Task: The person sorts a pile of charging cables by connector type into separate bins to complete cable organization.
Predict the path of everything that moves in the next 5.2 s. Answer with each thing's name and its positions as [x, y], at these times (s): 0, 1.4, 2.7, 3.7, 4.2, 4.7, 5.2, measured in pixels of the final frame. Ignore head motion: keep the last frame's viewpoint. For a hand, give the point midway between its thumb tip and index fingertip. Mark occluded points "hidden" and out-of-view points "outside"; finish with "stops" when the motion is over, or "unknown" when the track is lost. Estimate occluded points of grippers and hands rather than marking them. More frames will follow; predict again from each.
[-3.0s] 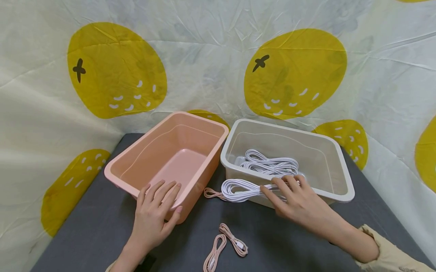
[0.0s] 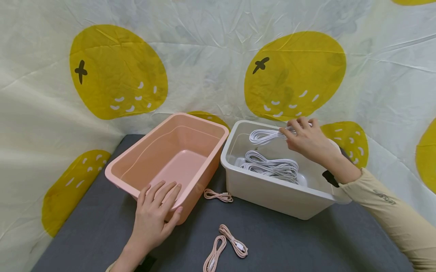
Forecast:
coiled white cable: [278, 134] [269, 164] stops
right hand: [291, 135] [287, 156] [232, 237] [214, 259] [213, 261] [214, 260] [217, 254]

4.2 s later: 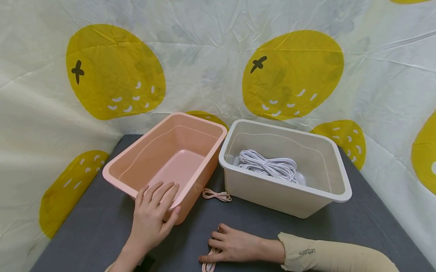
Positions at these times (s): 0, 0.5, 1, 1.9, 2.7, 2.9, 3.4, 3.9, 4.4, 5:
coiled pink cable: [211, 258] [211, 256] [214, 246] [219, 229] [225, 190] [226, 175] [216, 148] [191, 135] [177, 128] [168, 129]
right hand: [212, 260] [213, 260] [216, 254] [223, 233] [227, 189] [230, 174] [224, 150] [198, 131] [181, 124] [172, 124]

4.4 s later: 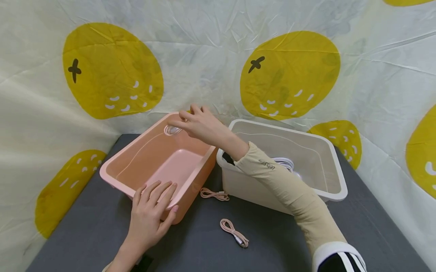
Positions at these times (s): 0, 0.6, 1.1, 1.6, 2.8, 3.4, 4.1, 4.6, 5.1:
coiled pink cable: [175, 128] [166, 128] [187, 162] stops
right hand: [179, 124] [170, 124] [177, 121] [184, 121] [211, 140] [230, 175] [233, 217] [229, 228] [229, 231]

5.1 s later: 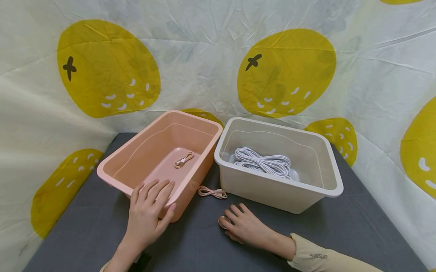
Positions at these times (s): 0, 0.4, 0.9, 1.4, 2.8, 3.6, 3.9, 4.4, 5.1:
coiled pink cable: [228, 227] [227, 225] [226, 224] [226, 215] [208, 146] [180, 131] [175, 128] [189, 158] [189, 158]
right hand: [226, 228] [226, 230] [226, 228] [228, 218] [209, 146] [184, 130] [180, 128] [179, 127] [187, 126]

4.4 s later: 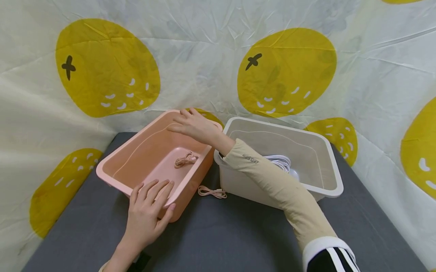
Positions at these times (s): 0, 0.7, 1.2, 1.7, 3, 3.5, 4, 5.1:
right hand: [179, 126] [186, 125] [192, 137] [203, 164] [207, 192] stops

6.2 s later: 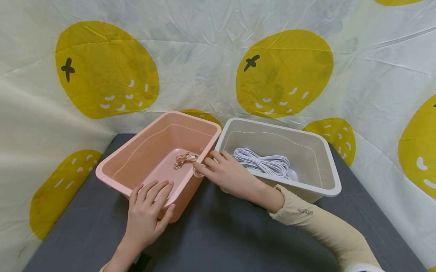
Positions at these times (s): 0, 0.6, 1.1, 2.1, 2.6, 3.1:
coiled pink cable: [203, 171] [190, 135] [181, 127] [171, 178] stops
right hand: [205, 168] [193, 130] [185, 123] [190, 127] [208, 132] [224, 149]

